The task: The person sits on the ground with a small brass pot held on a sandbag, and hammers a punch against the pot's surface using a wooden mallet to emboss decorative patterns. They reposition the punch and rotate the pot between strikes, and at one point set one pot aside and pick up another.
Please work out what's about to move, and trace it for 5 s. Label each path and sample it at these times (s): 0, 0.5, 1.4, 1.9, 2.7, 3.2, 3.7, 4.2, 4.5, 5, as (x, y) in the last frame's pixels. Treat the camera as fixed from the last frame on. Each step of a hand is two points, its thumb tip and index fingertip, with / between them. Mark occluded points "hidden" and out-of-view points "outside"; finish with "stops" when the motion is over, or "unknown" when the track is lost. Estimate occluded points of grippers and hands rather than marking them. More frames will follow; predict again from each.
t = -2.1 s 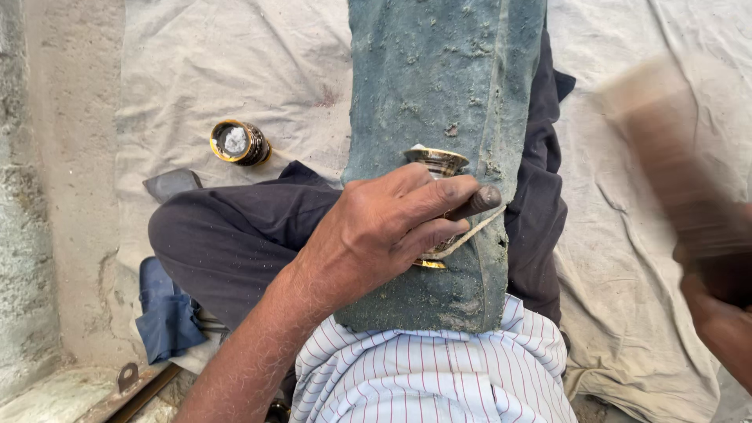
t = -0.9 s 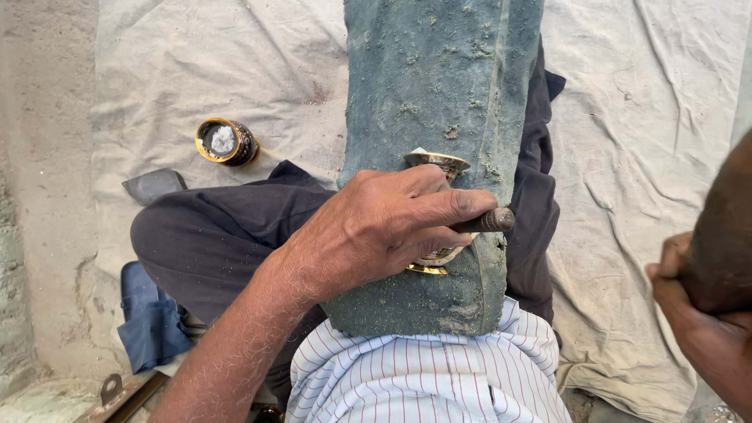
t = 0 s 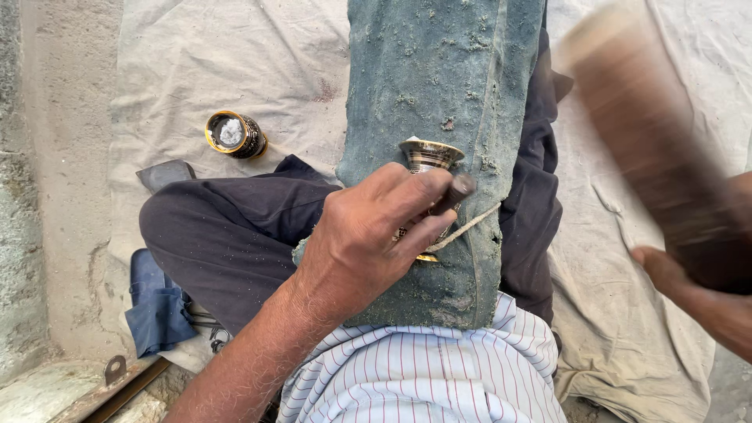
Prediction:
wooden mallet: (664, 159) (606, 247) (552, 242) (545, 244) (536, 246) (539, 246) (620, 246) (642, 224) (691, 177) (653, 144)
metal punch: (449, 197) (488, 215) (382, 180) (373, 155) (414, 120) (424, 149) (483, 172) (488, 183) (448, 147) (464, 154)
left hand: (451, 218)/(449, 173) (461, 238)/(489, 197) (402, 208)/(389, 172) (393, 180)/(385, 153) (430, 131)/(431, 131) (432, 186)/(434, 150) (463, 209)/(495, 155) (470, 207)/(504, 160) (451, 189)/(453, 137) (464, 189)/(470, 126)
right hand: (620, 262)/(655, 254) (611, 296)/(638, 279) (524, 249)/(533, 238) (517, 247)/(525, 241) (508, 249)/(516, 245) (512, 251)/(519, 246) (545, 286)/(561, 256) (601, 279)/(620, 242) (611, 261)/(631, 221) (664, 237)/(670, 234)

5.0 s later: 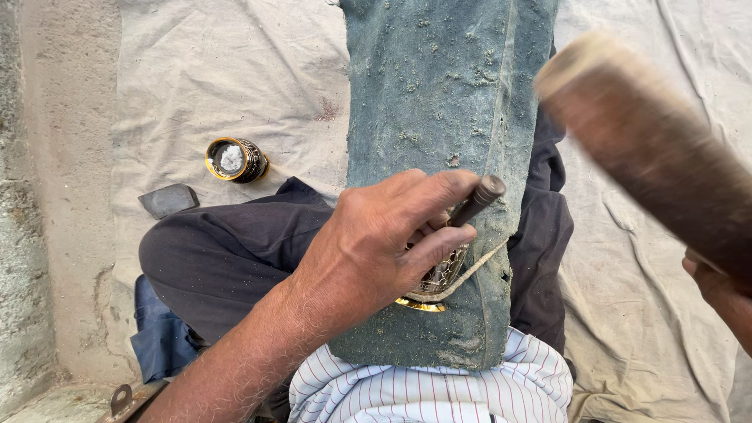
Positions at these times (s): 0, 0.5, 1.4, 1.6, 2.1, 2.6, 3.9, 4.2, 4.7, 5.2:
wooden mallet: (664, 165) (745, 263) (630, 280) (595, 274) (625, 323) (622, 242) outside (714, 163) (684, 193) (689, 186)
metal punch: (472, 204) (468, 201) (260, 235) (249, 235) (393, 230) (445, 227) (463, 216) (463, 219) (463, 225) (468, 218)
left hand: (472, 239)/(478, 178) (468, 238)/(468, 180) (276, 250)/(258, 227) (249, 250)/(235, 233) (413, 264)/(407, 216) (446, 263)/(448, 204) (461, 251)/(458, 196) (461, 253)/(463, 196) (461, 255)/(463, 189) (464, 255)/(466, 195)
right hand: (676, 260)/(683, 256) (680, 247)/(693, 206) (535, 299)/(555, 292) (517, 297)/(530, 293) (521, 331)/(540, 316) (558, 303)/(579, 273) (712, 237)/(720, 246) (723, 223)/(731, 216) (746, 217)/(743, 197) outside

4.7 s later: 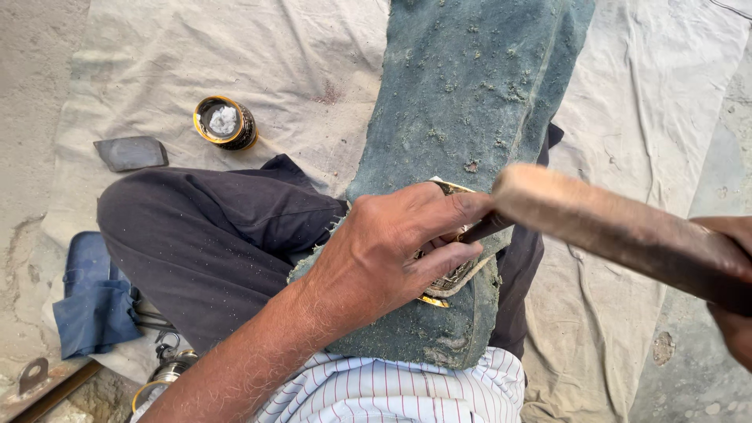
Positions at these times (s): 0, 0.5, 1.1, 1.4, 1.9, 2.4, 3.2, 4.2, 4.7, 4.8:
wooden mallet: (635, 235) (631, 231) (654, 197) (729, 158) (597, 203) (649, 155) (662, 138) (602, 194) (660, 226) outside
metal punch: (482, 229) (485, 224) (486, 209) (489, 219) (495, 220) stops
left hand: (473, 258)/(491, 195) (474, 258)/(488, 202) (480, 246)/(490, 188) (485, 253)/(499, 198) (484, 252)/(502, 196) (486, 251)/(504, 198) (484, 255)/(508, 200) (489, 255)/(501, 207) (485, 252)/(506, 197) (488, 251)/(508, 201)
right hand: (679, 262)/(678, 246) (695, 278)/(696, 259) (669, 286)/(682, 252) (664, 273)/(671, 252) (653, 262)/(662, 213) (651, 261)/(649, 210) (642, 253)/(646, 207) (645, 263)/(655, 234) (686, 287)/(675, 252) (690, 272)/(694, 238)

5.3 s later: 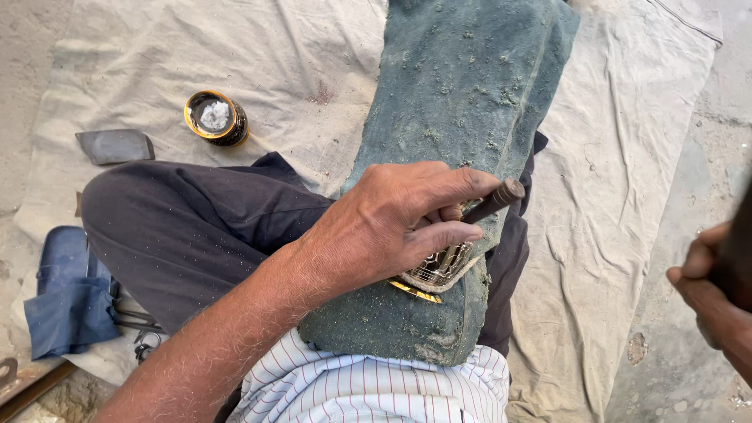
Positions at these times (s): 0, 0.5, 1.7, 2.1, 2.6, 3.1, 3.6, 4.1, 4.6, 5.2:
wooden mallet: (737, 253) (744, 257) (658, 210) (718, 198) (643, 237) (662, 248) (747, 240) (746, 245) (609, 165) (674, 278)
metal punch: (490, 204) (491, 207) (495, 212) (494, 215) (495, 215) (498, 222) (501, 228) (455, 189) (439, 196) (466, 210)
left hand: (476, 241)/(493, 187) (474, 240)/(491, 189) (474, 247)/(503, 192) (475, 245)/(506, 191) (477, 246)/(503, 194) (474, 252)/(509, 204) (475, 255)/(516, 208) (462, 230)/(464, 171) (450, 222)/(449, 172) (462, 246)/(468, 188)
right hand: (662, 273)/(671, 243) (668, 273)/(679, 245) (669, 273)/(676, 248) (682, 273)/(684, 238) (691, 277)/(696, 251) (683, 287)/(693, 276) (683, 292)/(698, 281) (675, 275)/(700, 267) (671, 210)/(687, 180) (619, 267)/(643, 270)

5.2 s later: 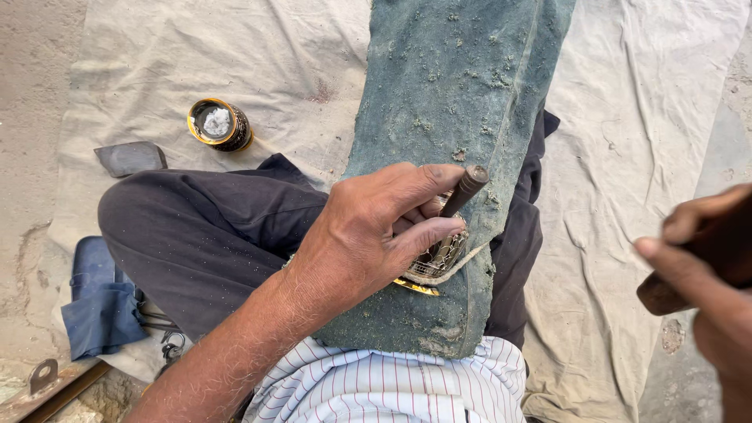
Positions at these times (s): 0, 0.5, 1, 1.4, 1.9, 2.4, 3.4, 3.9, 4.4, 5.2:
wooden mallet: (705, 258) (653, 149) (535, 226) (507, 225) (508, 261) (500, 256) (495, 316) stops
metal punch: (459, 196) (434, 196) (374, 217) (374, 208) (377, 158) (427, 194) hidden hidden (454, 140) (475, 182)
engraved brass pot: (431, 243) (431, 243) (425, 235) (425, 233) (429, 227) (419, 223) (333, 81) stops
engraved brass pot: (220, 126) (220, 126) (220, 126) (220, 126) (220, 126) (220, 126) (230, 129) (286, 145) (435, 221) (425, 236)
white rope loop: (428, 282) (428, 282) (428, 282) (428, 282) (428, 282) (428, 282) (428, 282) (428, 282) (424, 303) (416, 277)
left hand: (458, 235)/(460, 173) (446, 230)/(451, 179) (370, 238)/(371, 198) (377, 231)/(376, 187) (389, 175)/(401, 150) (421, 181)/(419, 174) (237, 154)/(228, 102) (282, 157)/(256, 74) (488, 163)/(454, 137) (484, 201)/(463, 186)
right hand: (643, 250)/(672, 252) (597, 259)/(616, 224) (470, 309)/(482, 268) (459, 294)/(468, 253) (475, 286)/(485, 262) (472, 272)/(475, 253) (530, 312)/(565, 261) (493, 311)/(510, 270) (441, 302)/(454, 294) (432, 288)/(447, 275)

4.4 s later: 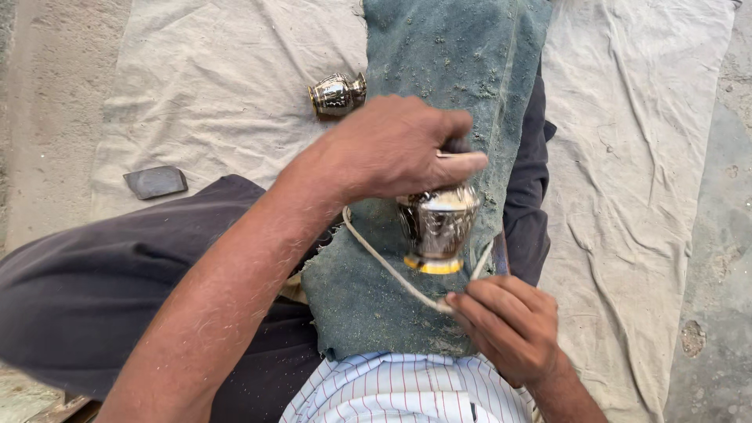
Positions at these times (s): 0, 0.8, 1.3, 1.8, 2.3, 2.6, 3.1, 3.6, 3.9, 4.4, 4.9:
wooden mallet: (502, 261) (502, 261) (502, 290) (612, 275) (671, 266) (616, 280) (620, 281) (672, 268) (603, 284) (663, 258) (681, 265)
metal punch: (452, 147) (476, 186) (449, 214) (467, 239) (481, 245) (482, 247) (488, 247) (486, 244) (481, 245) (488, 242) (488, 243)
engraved brass pot: (436, 223) (429, 239) (430, 231) stops
white rope loop: (429, 302) (419, 276) (431, 278) (431, 278) (431, 278) (431, 278) hidden hidden hidden hidden hidden
left hand: (486, 166)/(452, 145) (486, 204)/(465, 191) (429, 227)/(443, 198) (456, 264)/(467, 223) (461, 269)/(484, 225) (462, 270)/(489, 225) (462, 269)/(487, 231) (460, 268)/(487, 228) stops
right hand: (448, 305)/(461, 296) (439, 292)/(453, 277) (491, 329)/(507, 267) (539, 332)/(560, 279) (583, 342)/(609, 303) (593, 339)/(616, 308) (602, 325)/(634, 316) (600, 330)/(635, 316) (596, 332)/(616, 315) (596, 324)/(616, 308) (600, 336)/(627, 332)

